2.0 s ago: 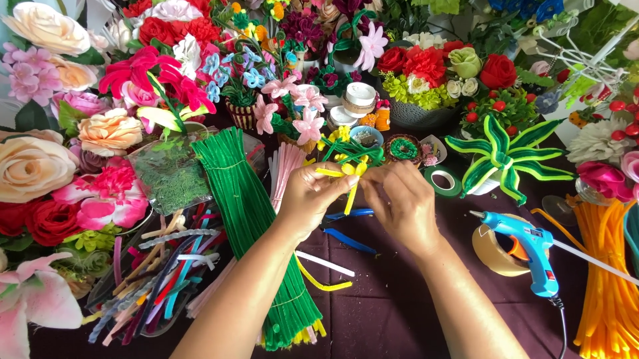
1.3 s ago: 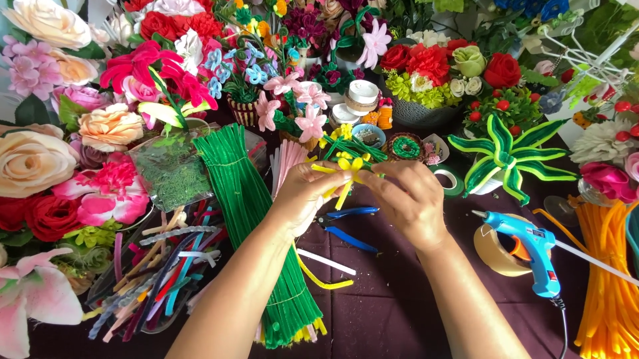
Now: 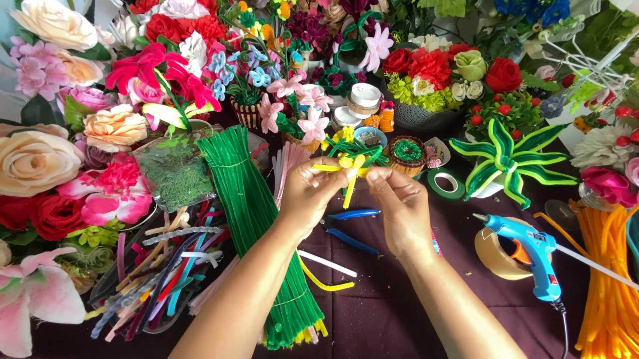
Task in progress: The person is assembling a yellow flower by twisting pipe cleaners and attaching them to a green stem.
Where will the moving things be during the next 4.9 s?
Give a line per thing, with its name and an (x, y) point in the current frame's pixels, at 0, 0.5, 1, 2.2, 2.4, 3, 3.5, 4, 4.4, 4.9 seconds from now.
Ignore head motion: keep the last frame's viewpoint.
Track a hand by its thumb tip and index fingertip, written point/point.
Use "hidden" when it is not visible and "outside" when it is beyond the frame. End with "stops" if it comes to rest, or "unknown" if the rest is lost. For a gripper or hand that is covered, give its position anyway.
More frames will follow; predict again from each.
yellow pipe-cleaner flower with green stem: (352, 168) (348, 167) (326, 183) (345, 165) (349, 167) (346, 170) (352, 174) stops
left hand: (355, 175)/(353, 168) (347, 172)/(348, 168) (320, 184)/(331, 173) (345, 174)/(343, 162) (348, 171)/(345, 161) (349, 173)/(352, 171) (356, 176)/(360, 175) (356, 174)/(360, 169) stops
right hand: (367, 172)/(366, 181) (375, 165)/(364, 155) (363, 190)/(364, 180) (361, 171)/(360, 160) (357, 177)/(359, 175) (372, 185)/(358, 182) (362, 195)/(352, 190) (364, 181)/(363, 180) (366, 187)/(366, 185) (364, 185)/(364, 187)

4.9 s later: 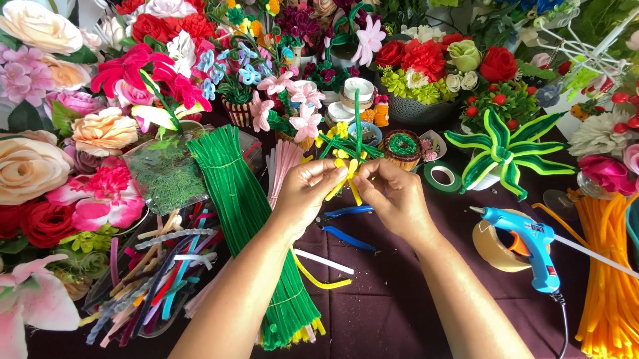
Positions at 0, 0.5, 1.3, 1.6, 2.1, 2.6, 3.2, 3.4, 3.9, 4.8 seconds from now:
left hand: (347, 169)/(352, 166) (354, 175)/(356, 167) (354, 177)/(355, 169) (351, 177)/(354, 170) (351, 178)/(352, 175) (358, 182)/(357, 178) (346, 183)/(347, 183) (346, 186)/(348, 187) (347, 186)/(350, 185) (347, 175)/(349, 170)
right hand: (357, 181)/(357, 183) (357, 183)/(358, 182) (356, 180)/(363, 184) (357, 177)/(363, 180) (357, 177)/(358, 177) (363, 181)/(367, 186) (365, 179)/(361, 181) (366, 189)/(359, 187) (364, 192)/(358, 189) (360, 168)/(359, 181)

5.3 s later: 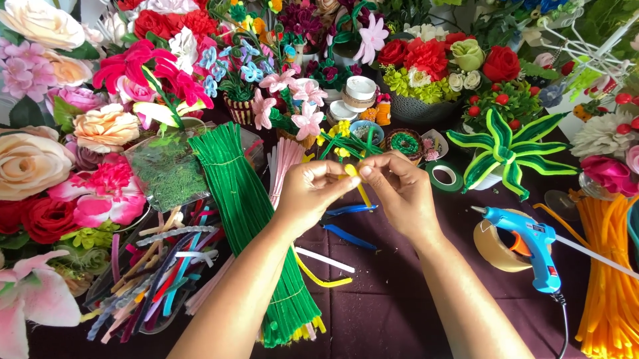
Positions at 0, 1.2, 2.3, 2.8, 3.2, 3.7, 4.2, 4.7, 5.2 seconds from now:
left hand: (358, 180)/(356, 178) (348, 179)/(340, 137) (346, 166)/(347, 163) (348, 168)/(349, 165) (351, 168)/(353, 162) (352, 164)/(356, 160) (356, 173)/(359, 164) (354, 171)/(356, 165) (355, 177)/(357, 170)
right hand: (361, 167)/(360, 168) (352, 175)/(357, 166) (363, 186)/(353, 177) (364, 186)/(349, 182) (359, 192)/(351, 184) (353, 192)/(355, 184) (353, 180)/(359, 175) (355, 179)/(360, 174) (358, 185)/(362, 184)

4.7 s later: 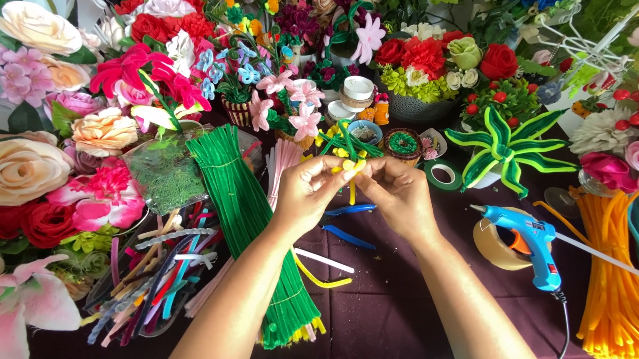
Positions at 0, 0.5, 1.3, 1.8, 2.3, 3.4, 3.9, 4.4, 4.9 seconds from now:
right hand: (353, 179)/(358, 174) (355, 185)/(359, 184) (365, 171)/(364, 165) (358, 173)/(361, 174) (360, 172)/(360, 172) (365, 183)/(356, 190) (370, 187)/(365, 190) (371, 187)/(363, 182) (360, 185)/(362, 182)

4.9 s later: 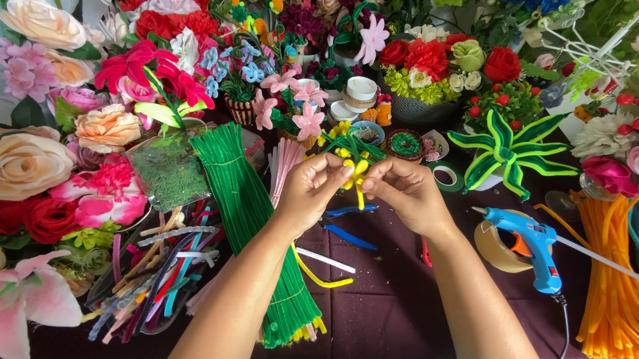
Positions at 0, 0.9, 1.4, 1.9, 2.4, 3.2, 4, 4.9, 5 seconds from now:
right hand: (364, 185)/(365, 182) (360, 181)/(363, 174) (357, 180)/(361, 174) (362, 174)/(362, 177) (372, 170)/(373, 155) (367, 183)/(361, 185) (368, 166)/(368, 183) (362, 175)/(368, 183) (365, 176)/(369, 180)

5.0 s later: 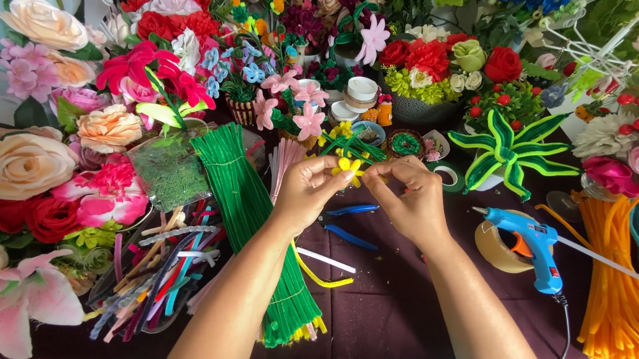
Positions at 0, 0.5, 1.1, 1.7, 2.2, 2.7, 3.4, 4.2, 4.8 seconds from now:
yellow pipe-cleaner flower with green stem: (348, 170) (352, 177) (350, 168) (357, 174) (357, 174) (358, 170) (353, 170) (361, 176) (358, 176)
left hand: (355, 175)/(354, 166) (357, 182)/(357, 178) (353, 171)/(355, 168) (355, 172)/(359, 168) (352, 171)/(359, 168) (363, 175)/(365, 166) (356, 176)/(358, 168) (361, 179)/(361, 177) (362, 185)/(360, 178)

